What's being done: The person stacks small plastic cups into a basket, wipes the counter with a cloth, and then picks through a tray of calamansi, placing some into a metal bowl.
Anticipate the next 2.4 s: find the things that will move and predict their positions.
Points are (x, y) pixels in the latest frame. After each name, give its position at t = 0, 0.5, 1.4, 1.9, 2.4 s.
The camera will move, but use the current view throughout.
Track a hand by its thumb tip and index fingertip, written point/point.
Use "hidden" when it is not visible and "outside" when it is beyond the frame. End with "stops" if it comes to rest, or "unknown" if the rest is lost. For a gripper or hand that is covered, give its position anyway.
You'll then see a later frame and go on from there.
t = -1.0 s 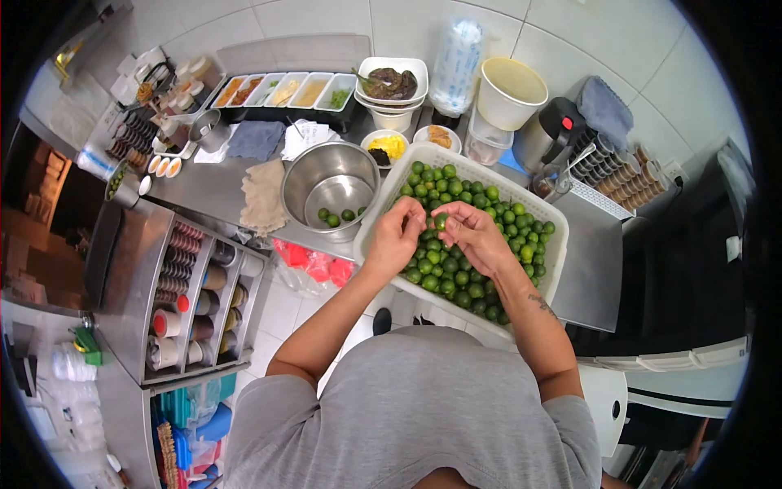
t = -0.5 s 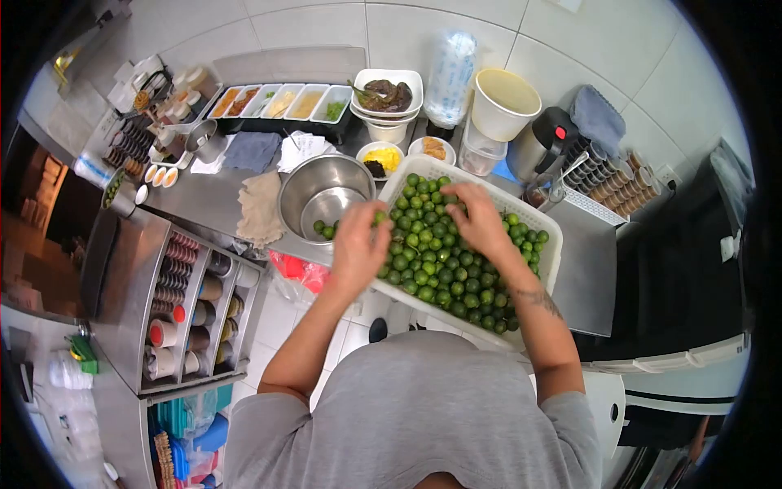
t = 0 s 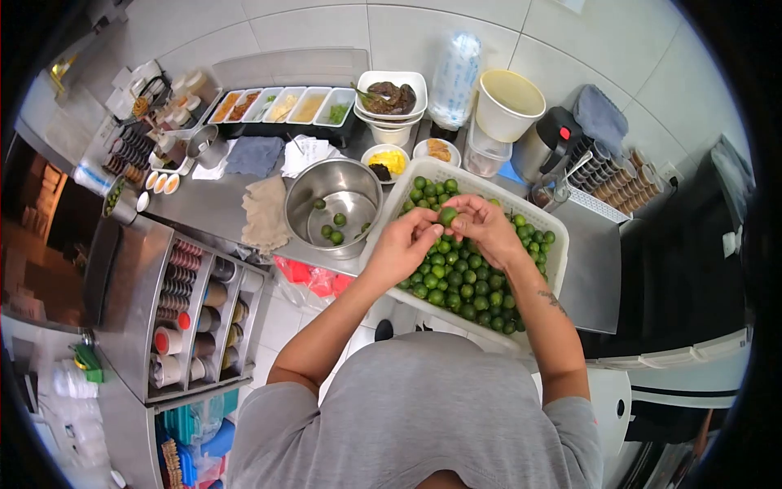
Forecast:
small green calamansi: (447, 215) (425, 227) (373, 240) stops
left hand: (436, 230)/(436, 222) (423, 239)/(427, 239) (423, 259)/(420, 252) (427, 259)/(427, 254) (432, 258)/(433, 239)
right hand: (452, 223)/(446, 208) (438, 243)/(436, 229) (440, 261)/(428, 246) (438, 259)/(429, 245) (434, 252)/(434, 241)

